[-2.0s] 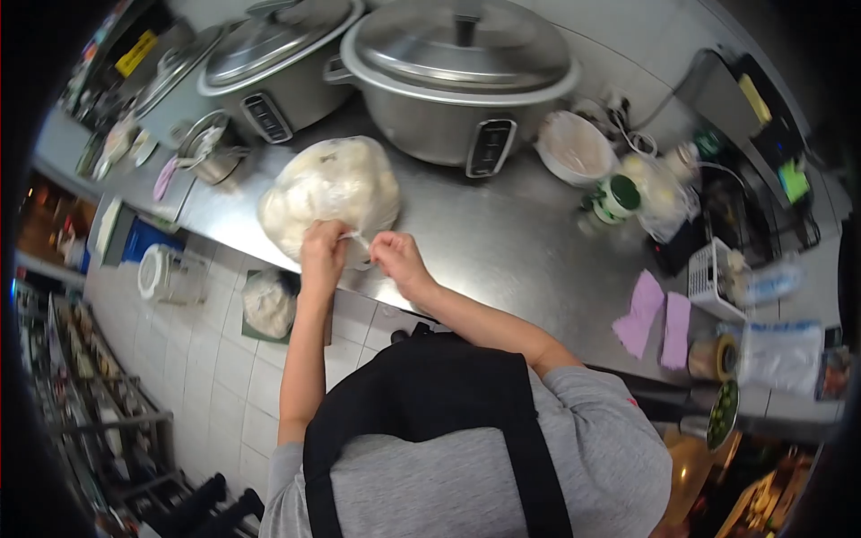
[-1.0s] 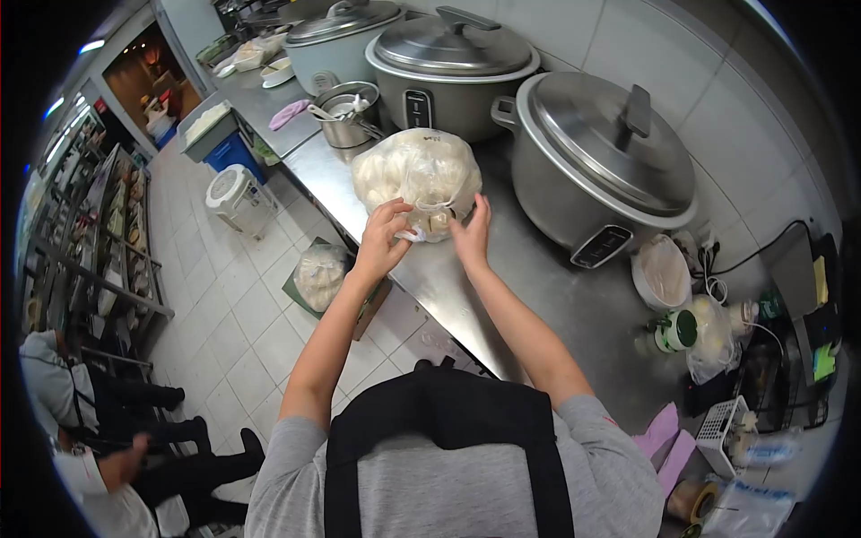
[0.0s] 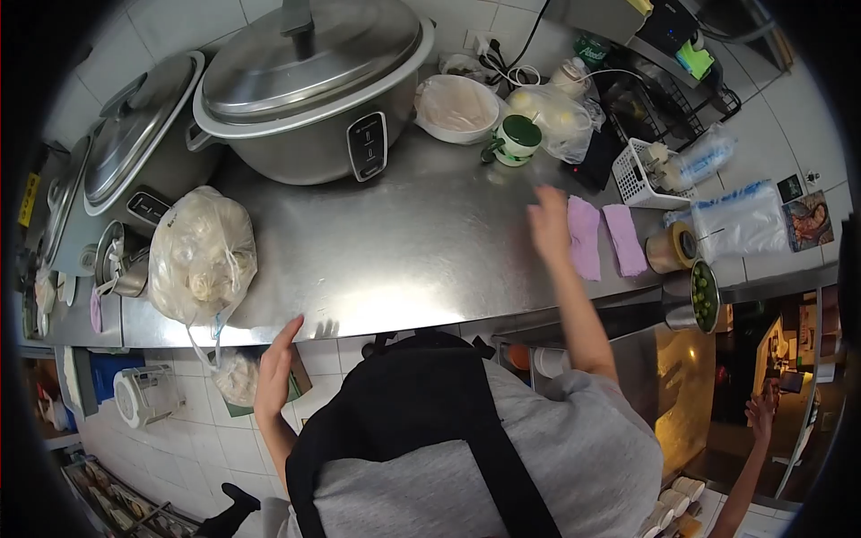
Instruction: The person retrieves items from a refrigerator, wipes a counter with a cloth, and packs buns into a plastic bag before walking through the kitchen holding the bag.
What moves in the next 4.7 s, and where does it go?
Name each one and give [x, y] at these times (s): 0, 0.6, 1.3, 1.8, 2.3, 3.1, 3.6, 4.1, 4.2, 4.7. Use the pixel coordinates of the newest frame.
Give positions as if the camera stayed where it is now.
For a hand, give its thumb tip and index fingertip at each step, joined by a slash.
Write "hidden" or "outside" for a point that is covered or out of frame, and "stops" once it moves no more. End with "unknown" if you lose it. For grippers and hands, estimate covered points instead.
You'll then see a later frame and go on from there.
crumpled lilac cloth: [584, 237] [267, 306] [318, 269] [403, 287] [447, 220] [454, 224] stops
left hand: [288, 347]/[299, 322] [323, 369]/[316, 340] [333, 296]/[303, 262] [372, 291]/[377, 271] [324, 404]/[325, 401] [337, 402]/[337, 402] [329, 397]/[329, 393] [384, 347]/[386, 339] [392, 343]/[398, 335] [458, 304]/[465, 291]
right hand: [532, 210]/[540, 188] [273, 330]/[257, 296] [314, 251]/[310, 235] [413, 280]/[404, 260] [459, 238]/[465, 204] [547, 148]/[551, 128] [596, 81]/[582, 86] [649, 123]/[662, 105] [652, 168]/[666, 150] [659, 340]/[669, 331]

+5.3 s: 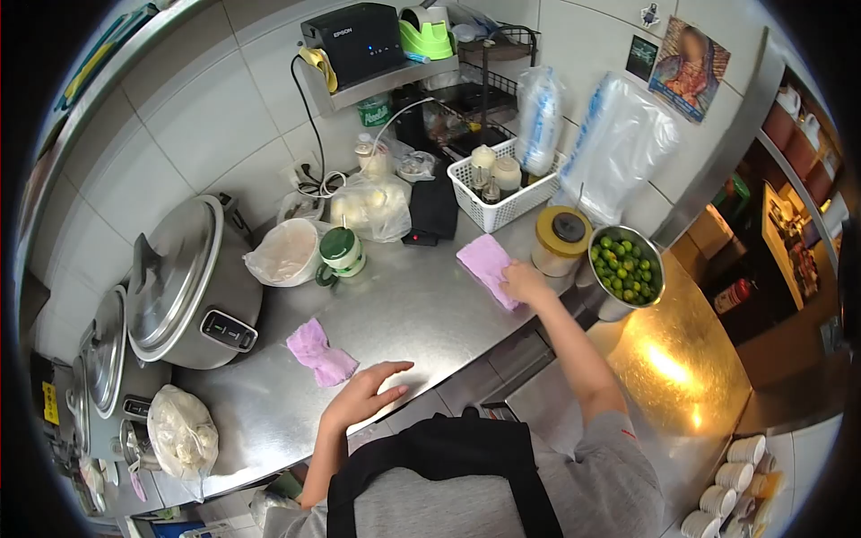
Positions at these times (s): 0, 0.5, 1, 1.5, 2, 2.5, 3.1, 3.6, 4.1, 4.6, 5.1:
crumpled lilac cloth: [320, 352] [320, 352] [320, 352] [320, 352] [323, 354] [348, 397] [404, 398] [493, 264] [489, 273] stops
lime green tape dispenser: [426, 35] [426, 35] [420, 31] [437, 18] [465, 235] [400, 318] stops
left hand: [406, 388]/[409, 366] [351, 415]/[340, 395] [337, 459]/[320, 444] [324, 405]/[308, 382] [329, 364]/[314, 333] [346, 417]/[347, 399] [369, 409]/[390, 386] [311, 425]/[321, 409] [282, 431]/[288, 414] [290, 425]/[286, 402] [291, 451]/[282, 422]
right hand: [504, 285]/[507, 273] [444, 49]/[462, 33] [411, 44]/[437, 17] [438, 27]/[467, 10] [473, 269]/[506, 237] [402, 346]/[423, 325] [391, 411]/[397, 392] [516, 264]/[516, 251] [524, 322]/[542, 297] [549, 294]/[555, 271] [479, 309]/[486, 288]

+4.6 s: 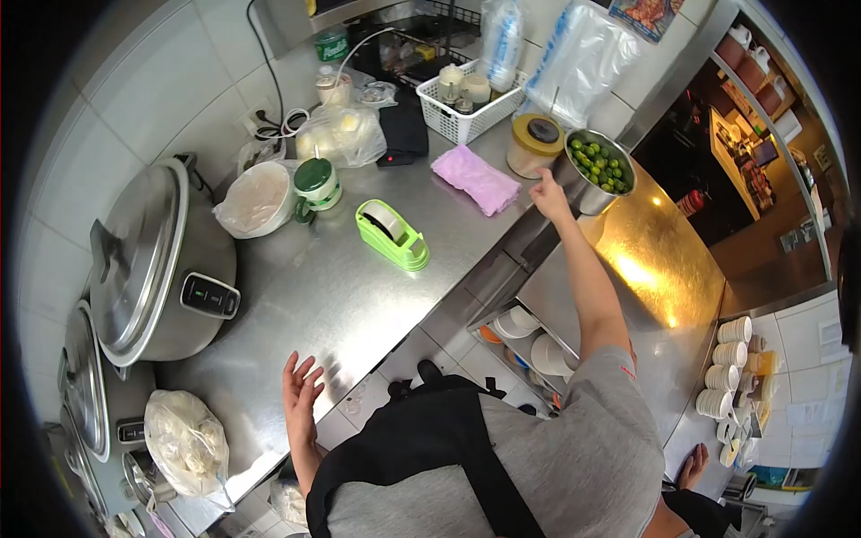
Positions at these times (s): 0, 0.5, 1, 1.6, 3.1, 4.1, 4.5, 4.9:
small clear bag with two buns: hidden hidden hidden hidden [264, 397] [258, 410] [271, 422] [275, 411]
left hand: [310, 376]/[295, 353] [319, 406]/[298, 376] [248, 501]/[233, 498] [198, 494]/[182, 498] [246, 397]/[277, 378] [242, 412]/[247, 392] [245, 423]/[265, 402] [229, 428]/[257, 401]
right hand: [536, 191]/[537, 171] [485, 202]/[487, 183] [233, 417]/[225, 407] [176, 391]/[167, 388] [271, 415]/[257, 364] [289, 386]/[285, 388] [279, 412]/[277, 398] [284, 387]/[278, 379]

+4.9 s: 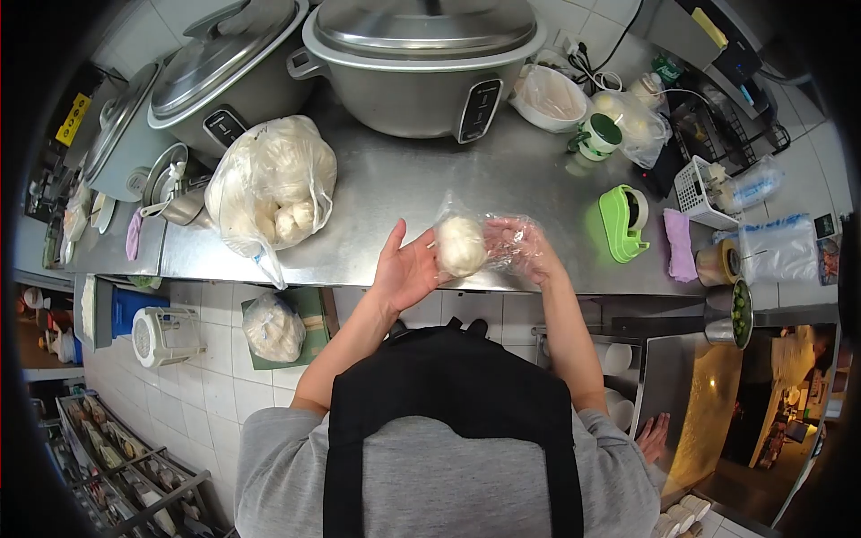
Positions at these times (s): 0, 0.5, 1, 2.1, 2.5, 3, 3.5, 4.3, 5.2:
small clear bag with two buns: [464, 246] [530, 252] [470, 248] [483, 233] [479, 235] [477, 222] [436, 182] [406, 202] [451, 213]
left hand: [401, 216]/[457, 222] [426, 219]/[487, 223] [436, 221]/[471, 225] [444, 222]/[474, 224] [454, 234]/[469, 231] [470, 254]/[470, 231] [431, 227]/[400, 177] [381, 198]/[397, 191] unknown
right hand: [499, 238]/[488, 225] [540, 247]/[517, 224] [533, 209]/[518, 200] [506, 195]/[507, 201] [499, 190]/[498, 195] [494, 154]/[485, 164] [456, 205]/[460, 163] [418, 225]/[439, 176] [480, 237]/[497, 186]

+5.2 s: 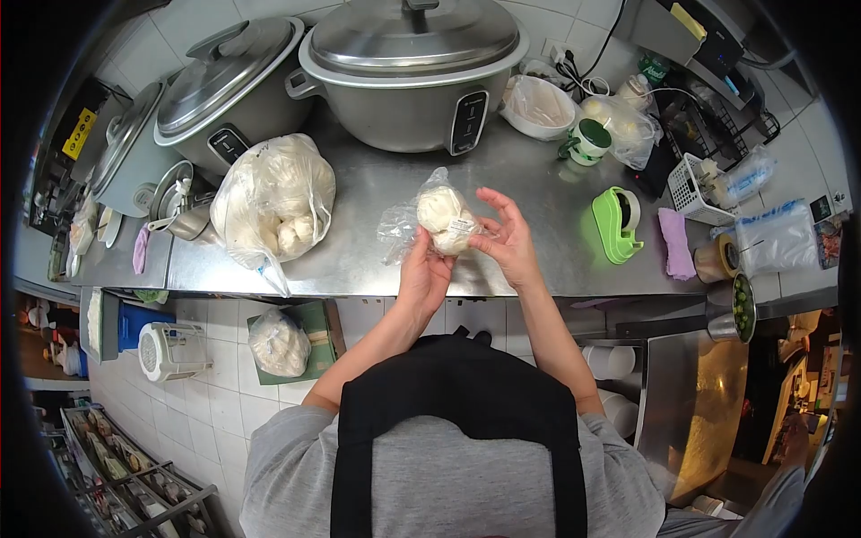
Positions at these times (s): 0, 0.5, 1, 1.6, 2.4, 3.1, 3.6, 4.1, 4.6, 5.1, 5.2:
small clear bag with two buns: [441, 219] [449, 221] [430, 230] [427, 219] [389, 181] [377, 187] [366, 248] [353, 288] [271, 375] [234, 457] [232, 472]
right hand: [470, 240]/[485, 192] [504, 238]/[514, 201] [675, 252]/[681, 245] [679, 239]/[683, 231] [431, 190]/[436, 168] [412, 196]/[419, 176] [365, 202]/[368, 207] [347, 244]/[345, 234] [240, 326]/[239, 331] [213, 452]/[230, 443] [215, 469]/[226, 461]

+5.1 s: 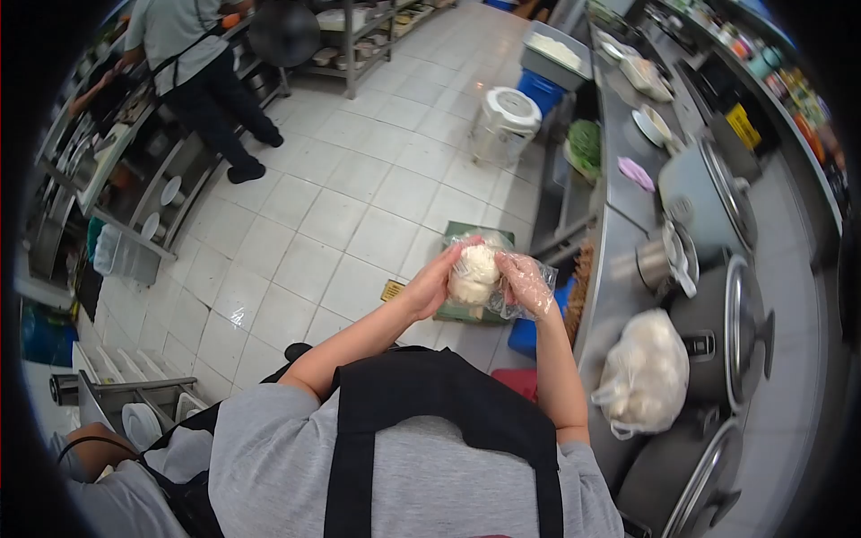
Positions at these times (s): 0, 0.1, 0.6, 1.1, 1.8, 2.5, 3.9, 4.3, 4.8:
small clear bag with two buns: [479, 274] [451, 244] [397, 142] [431, 45] [469, 4] outside outside outside outside
left hand: [458, 243]/[481, 240] [430, 213]/[450, 210] [383, 127]/[398, 137] [414, 34]/[431, 40] outside/[470, 3] outside/[478, 4] outside outside outside
right hand: [498, 252]/[496, 278] [463, 222]/[463, 238] [414, 133]/[414, 129] [437, 44]/[437, 48] [473, 5]/[475, 5] [505, 0]/outside outside outside outside

